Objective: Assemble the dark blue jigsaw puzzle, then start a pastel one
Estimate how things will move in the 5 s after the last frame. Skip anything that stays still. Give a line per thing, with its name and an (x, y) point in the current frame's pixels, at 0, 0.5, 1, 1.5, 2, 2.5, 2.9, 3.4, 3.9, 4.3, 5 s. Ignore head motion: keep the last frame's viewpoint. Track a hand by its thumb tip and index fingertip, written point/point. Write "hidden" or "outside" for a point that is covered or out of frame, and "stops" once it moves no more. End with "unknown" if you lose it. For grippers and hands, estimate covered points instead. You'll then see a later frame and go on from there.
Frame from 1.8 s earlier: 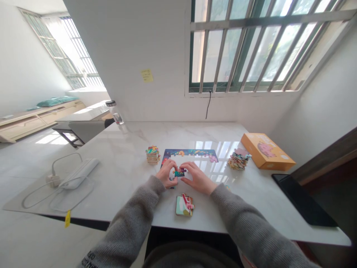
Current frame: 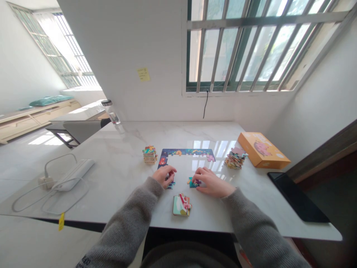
teal jigsaw piece with purple patch: (194, 182) (194, 182) (193, 182) (194, 182) (196, 181) (197, 174) (197, 174) (196, 174) (194, 178) (190, 183) (189, 185)
teal jigsaw piece with orange figure: (149, 150) (149, 149) (149, 149) (161, 157) (186, 173) (189, 174) (189, 174) (187, 173) (185, 177) (181, 183) (181, 185)
left hand: (173, 175)/(176, 173) (156, 155)/(158, 151) (146, 154)/(149, 150) (160, 160)/(162, 154) (183, 176)/(186, 172) (183, 177)/(187, 175) (184, 177)/(187, 175) (178, 168)/(181, 166) (168, 177)/(171, 179) (169, 178)/(171, 180) (173, 184)/(174, 179)
right hand: (198, 187)/(193, 184) (196, 186)/(193, 184) (196, 185)/(194, 183) (195, 182)/(191, 178) (199, 186)/(197, 178) (197, 177)/(193, 171) (196, 177)/(191, 173) (194, 179)/(190, 173) (190, 182)/(186, 176) (185, 188)/(178, 181) (181, 190)/(177, 186)

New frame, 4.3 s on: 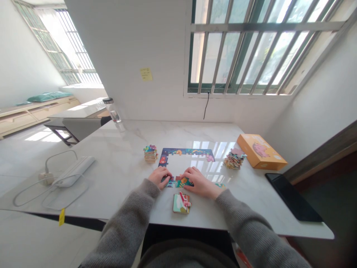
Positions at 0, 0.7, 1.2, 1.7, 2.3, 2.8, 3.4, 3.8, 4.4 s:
blue, green and purple jigsaw piece: (150, 148) (150, 148) (150, 148) (150, 148) (150, 148) (150, 148) (151, 148) (150, 149) (184, 165)
left hand: (169, 177)/(172, 178) (173, 183)/(174, 178) (175, 185)/(175, 178) (174, 185)/(175, 178) (175, 185)/(175, 178) (174, 183)/(175, 177) (146, 152)/(148, 149) (147, 152)/(148, 149) (180, 169)/(179, 166)
right hand: (185, 187)/(178, 180) (181, 188)/(177, 184) (182, 188)/(176, 183) (194, 188)/(185, 179) (189, 188)/(181, 182) (189, 188)/(181, 182) (190, 184)/(185, 168) (190, 183)/(186, 167) (194, 176)/(189, 163)

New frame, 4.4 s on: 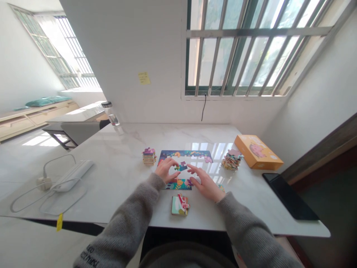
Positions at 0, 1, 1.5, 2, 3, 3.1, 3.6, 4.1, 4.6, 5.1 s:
blue, green and purple jigsaw piece: (182, 167) (192, 178) (191, 178) (205, 172) (202, 177) stops
turquoise and yellow jigsaw piece: (217, 188) (217, 188) (217, 188) (217, 188) hidden hidden (214, 190) (204, 187) stops
left hand: (179, 171)/(178, 168) (188, 183)/(189, 179) (186, 181)/(186, 178) (184, 179)/(187, 176) (183, 179)/(185, 178) (184, 179)/(186, 178) (191, 179)/(197, 178) (193, 181)/(202, 179) stops
right hand: (192, 178)/(187, 165) (194, 173)/(191, 175) (193, 181)/(188, 172) (208, 177)/(203, 170) (204, 181)/(200, 177) (205, 181)/(200, 176) (218, 194)/(217, 187) (206, 192)/(206, 185) (205, 191)/(204, 184) (203, 190)/(202, 182)

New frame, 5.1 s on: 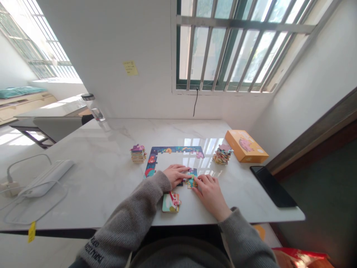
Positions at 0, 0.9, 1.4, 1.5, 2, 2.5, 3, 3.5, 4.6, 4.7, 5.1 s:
blue, green and purple jigsaw piece: (193, 173) (193, 173) (192, 173) (193, 173) (203, 172) stops
turquoise and yellow jigsaw piece: (192, 183) (192, 183) (193, 182) (194, 182) (204, 181) stops
purple and pink jigsaw piece: (138, 148) (138, 148) (138, 148) (138, 148) (138, 148) (138, 148) (138, 148) (135, 149) (167, 158) (177, 163) (184, 171)
left hand: (183, 179)/(191, 177) (183, 180)/(191, 179) (181, 177)/(188, 176) (182, 176)/(187, 174) (181, 175)/(186, 174) (181, 174)/(185, 173) (180, 173)/(185, 172) (148, 156)/(152, 155) (162, 164)/(164, 161) (171, 167)/(173, 165) (178, 175)/(178, 173)
right hand: (194, 186)/(193, 178) (196, 186)/(192, 179) (194, 188)/(187, 175) (196, 187)/(189, 175) (210, 186)/(201, 176) (211, 186)/(200, 176) (210, 183)/(197, 168) (192, 176)/(184, 169) (195, 173)/(189, 166) (195, 173)/(189, 165) (187, 165)/(184, 158)

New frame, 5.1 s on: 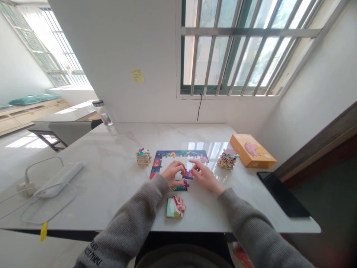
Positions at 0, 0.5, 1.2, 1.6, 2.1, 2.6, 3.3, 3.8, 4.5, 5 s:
purple and pink jigsaw piece: (189, 175) (192, 171) (187, 170) (187, 171) (207, 167) (207, 168) stops
left hand: (183, 179)/(183, 177) (184, 174)/(187, 169) (182, 175)/(185, 170) (183, 176)/(183, 172) (182, 175)/(185, 171) (182, 175)/(185, 172) (193, 172)/(198, 171) (205, 176)/(209, 170) (201, 174)/(209, 172) (203, 174)/(209, 169)
right hand: (192, 169)/(188, 162) (189, 165)/(189, 156) (189, 168)/(188, 167) (191, 176)/(186, 171) (211, 168)/(206, 165) (211, 169)/(206, 167) (211, 188)/(210, 175) (211, 189)/(210, 177) stops

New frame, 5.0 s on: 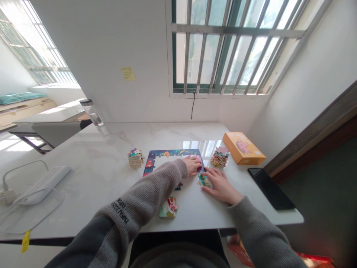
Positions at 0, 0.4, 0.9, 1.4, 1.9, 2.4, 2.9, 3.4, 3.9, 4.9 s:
left hand: (196, 172)/(202, 168) (198, 174)/(202, 167) (199, 174)/(202, 166) (191, 159)/(197, 155) (194, 161)/(200, 159) (193, 162)/(200, 158) (193, 162)/(199, 158) (199, 170)/(199, 161) (197, 166)/(198, 159) (150, 179)/(153, 173)
right hand: (203, 187)/(201, 176) (201, 187)/(200, 176) (201, 187)/(200, 176) (199, 178)/(197, 168) (195, 175)/(194, 166) (195, 175)/(196, 164) (198, 176)/(196, 163) (205, 187)/(202, 174) (206, 186)/(203, 174) (195, 163)/(195, 157)

